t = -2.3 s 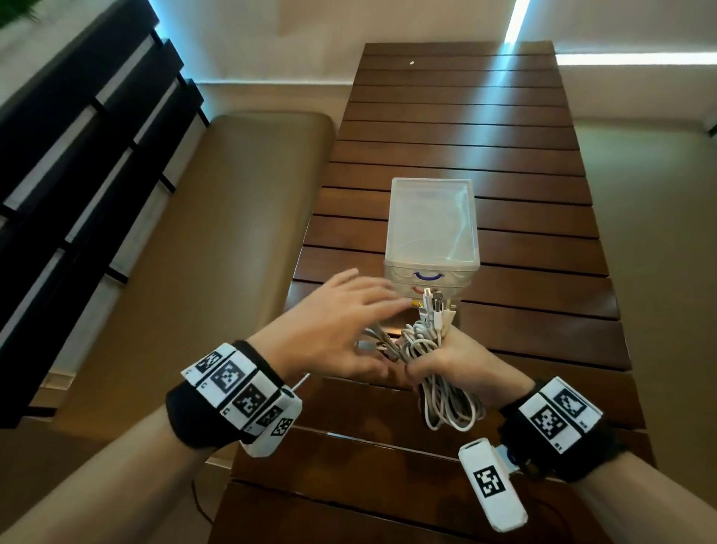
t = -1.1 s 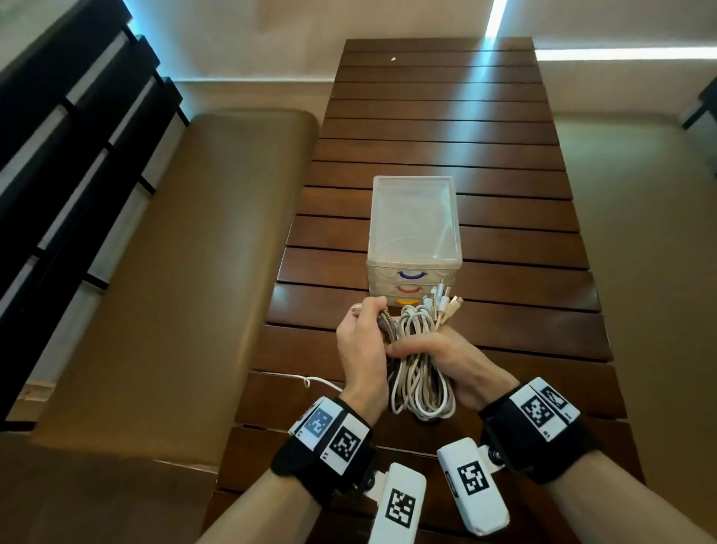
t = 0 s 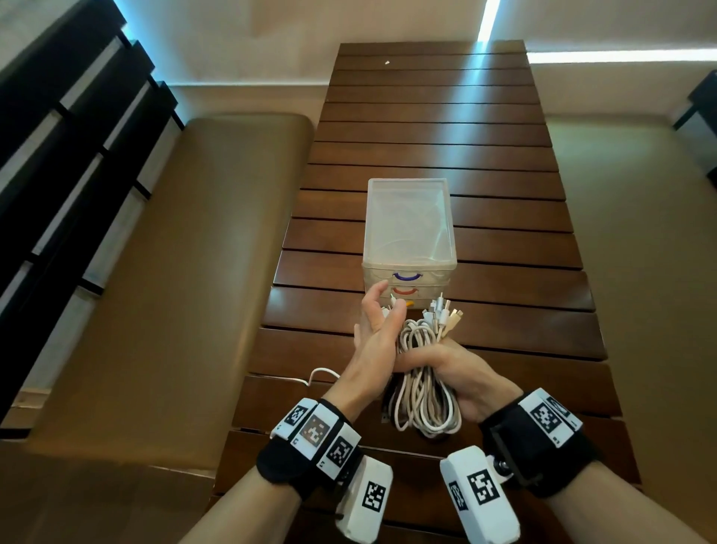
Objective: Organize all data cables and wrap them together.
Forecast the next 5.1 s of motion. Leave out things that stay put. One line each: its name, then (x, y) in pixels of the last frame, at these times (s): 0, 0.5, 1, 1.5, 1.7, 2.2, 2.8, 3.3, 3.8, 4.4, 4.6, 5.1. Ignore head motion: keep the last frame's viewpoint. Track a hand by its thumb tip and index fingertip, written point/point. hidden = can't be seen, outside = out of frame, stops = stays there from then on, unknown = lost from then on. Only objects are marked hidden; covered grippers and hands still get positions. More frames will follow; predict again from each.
bundle of white data cables: (425, 370) (421, 372) (416, 354) (399, 353) (394, 352) (383, 354) (405, 376) (429, 386) (449, 407) (454, 393) (450, 384) (438, 359)
left hand: (398, 294)/(395, 277) (408, 313)/(406, 291) (357, 288)/(365, 284) (301, 378)/(302, 395) (257, 357)/(254, 368) (274, 367)/(281, 367) (329, 333)/(360, 342) (383, 357)/(385, 359) (411, 352)/(428, 386) (422, 335)/(419, 330) (431, 332)/(424, 334) (344, 354)/(351, 371)
right hand: (390, 370)/(378, 356) (392, 381)/(380, 354) (389, 354)/(387, 336) (369, 354)/(365, 339) (363, 353)/(359, 342) (354, 356)/(354, 350) (380, 379)/(374, 378) (403, 379)/(396, 371) (417, 394)/(415, 386) (424, 393)/(420, 367) (423, 391)/(415, 368) (416, 354)/(419, 344)

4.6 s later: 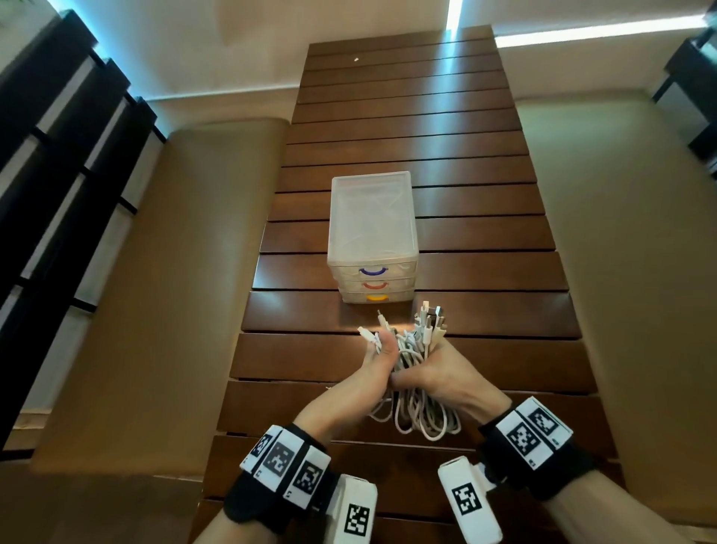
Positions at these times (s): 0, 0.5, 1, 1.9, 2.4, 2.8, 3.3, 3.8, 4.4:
bundle of white data cables: (416, 374) (405, 350) (396, 353) (395, 353) (384, 361) (383, 364) (377, 366) (372, 364) (370, 362)
left hand: (389, 324)/(395, 327) (311, 353)/(322, 368) (359, 373)/(359, 328) (390, 337)/(355, 310) (430, 419)/(346, 318) (414, 409)/(368, 327) (400, 419)/(404, 395) (382, 409)/(387, 396) (385, 406)/(401, 372)
right hand: (388, 382)/(382, 361) (383, 347)/(386, 337) (371, 352)/(370, 341) (368, 354)/(366, 353) (357, 355)/(354, 341) (360, 355)/(355, 339) (352, 361)/(341, 330) (343, 354)/(343, 355) (346, 363)/(334, 344)

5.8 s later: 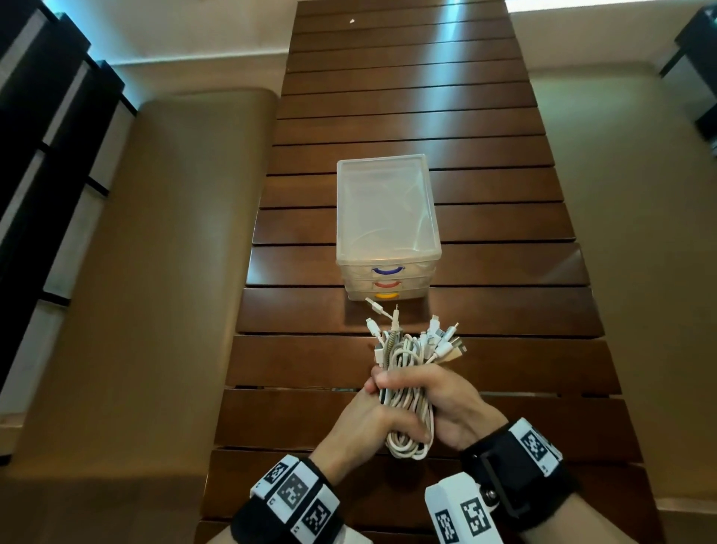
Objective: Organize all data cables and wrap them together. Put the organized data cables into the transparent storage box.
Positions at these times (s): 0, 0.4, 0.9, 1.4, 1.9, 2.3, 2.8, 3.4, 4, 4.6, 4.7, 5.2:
bundle of white data cables: (407, 385) (410, 371) (435, 288) (422, 278) (420, 277) (422, 292) (427, 310) (397, 346) (395, 334) (394, 345) stops
transparent storage box: (388, 222) (388, 222) (388, 222) (388, 222) (384, 214) (384, 228) (386, 238) (388, 240) (363, 246) stops
clear drawer with yellow handle: (387, 295) (387, 295) (387, 295) (385, 286) (378, 288) (390, 337) (398, 360) (392, 357) (388, 354) (395, 361) stops
left hand: (426, 439)/(434, 402) (426, 420)/(434, 397) (404, 324)/(400, 310) (401, 323)/(387, 291) (397, 307)/(391, 305) (393, 390)/(395, 362) (414, 445)/(412, 392) (380, 382)/(385, 374) (391, 379)/(391, 389) (392, 323)/(382, 346) (393, 322)/(380, 340) (387, 320)/(376, 334)
right hand: (373, 384)/(368, 378) (384, 372)/(378, 364) (399, 299)/(404, 285) (395, 297)/(390, 222) (394, 294)/(396, 267) (405, 310)/(393, 267) (402, 334)/(403, 302) (402, 361)/(411, 336) (414, 337)/(422, 310) (391, 356)/(414, 313) (387, 373)/(415, 309) (383, 346)/(405, 311)

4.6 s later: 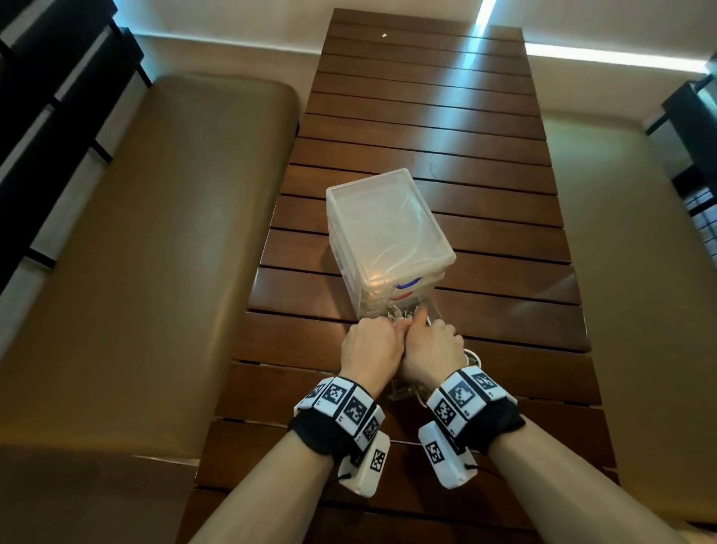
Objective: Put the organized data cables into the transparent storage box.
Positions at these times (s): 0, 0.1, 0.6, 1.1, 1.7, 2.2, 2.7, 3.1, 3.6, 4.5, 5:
bundle of white data cables: (403, 337) (406, 344) (407, 339) (399, 336) (388, 329) (382, 316) (376, 320) (397, 338) (397, 339) (399, 326) (405, 324)
transparent storage box: (388, 239) (388, 239) (385, 237) (372, 237) (376, 226) (375, 225) (387, 221) (414, 230) (430, 205) stops
clear drawer with yellow handle: (403, 350) (403, 350) (405, 353) (401, 350) (396, 339) (398, 334) (385, 332) (401, 341) (414, 329) stops
left hand: (407, 314)/(391, 336) (407, 314)/(389, 331) (401, 312)/(386, 325) (380, 313)/(381, 323) (376, 310)/(369, 346) (384, 320)/(383, 342) (376, 307)/(376, 338) (401, 330)/(369, 344) (393, 333)/(384, 321) (410, 353)/(388, 298) (402, 331)/(390, 292)
right hand: (400, 346)/(423, 310) (394, 362)/(425, 306) (394, 336)/(417, 306) (393, 351)/(415, 310) (380, 311)/(396, 307) (379, 306)/(411, 285) (376, 310)/(404, 290) (412, 325)/(408, 310) (398, 389)/(404, 331) (391, 368)/(397, 314) (397, 355)/(398, 308)

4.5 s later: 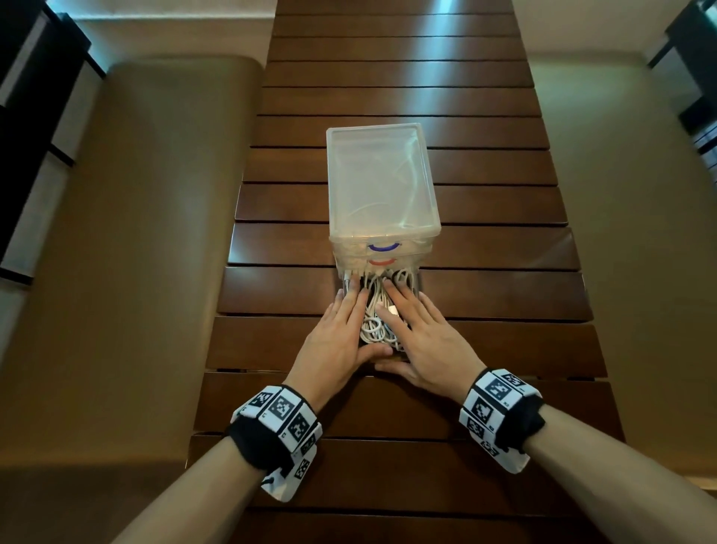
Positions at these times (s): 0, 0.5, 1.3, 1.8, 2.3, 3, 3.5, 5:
bundle of white data cables: (379, 316) (384, 315) (380, 300) (381, 294) (387, 296) (383, 296) stops
clear drawer with yellow handle: (379, 321) (379, 321) (384, 299) (384, 286) stops
left hand: (391, 347)/(365, 287) (381, 324)/(365, 281) (388, 325)/(336, 243) (389, 313)/(341, 239) (382, 297)/(350, 246) (382, 285)/(387, 284) (389, 286)/(335, 231) (368, 294)/(347, 235)
right hand: (373, 364)/(377, 303) (377, 351)/(375, 297) (398, 337)/(412, 261) (397, 351)/(412, 247) (389, 288)/(406, 250) (386, 304)/(384, 271) (390, 299)/(391, 273) (379, 346)/(368, 289)

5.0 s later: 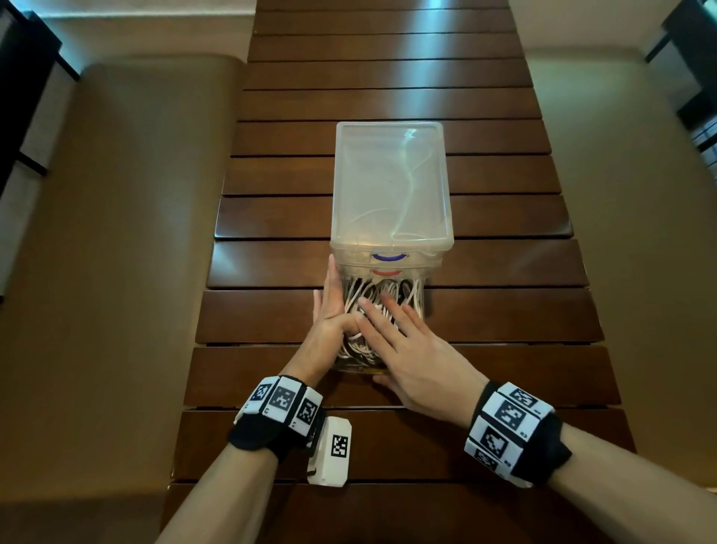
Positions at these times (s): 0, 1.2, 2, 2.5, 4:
left hand: (361, 322)/(336, 254) (414, 199)/(401, 143) (410, 197)/(397, 142) (409, 199)/(398, 143) (412, 203)/(402, 146)
right hand: (374, 377)/(361, 315) (384, 366)/(359, 325) (387, 357)/(370, 321) (396, 361)/(381, 316) (384, 347)/(332, 307)

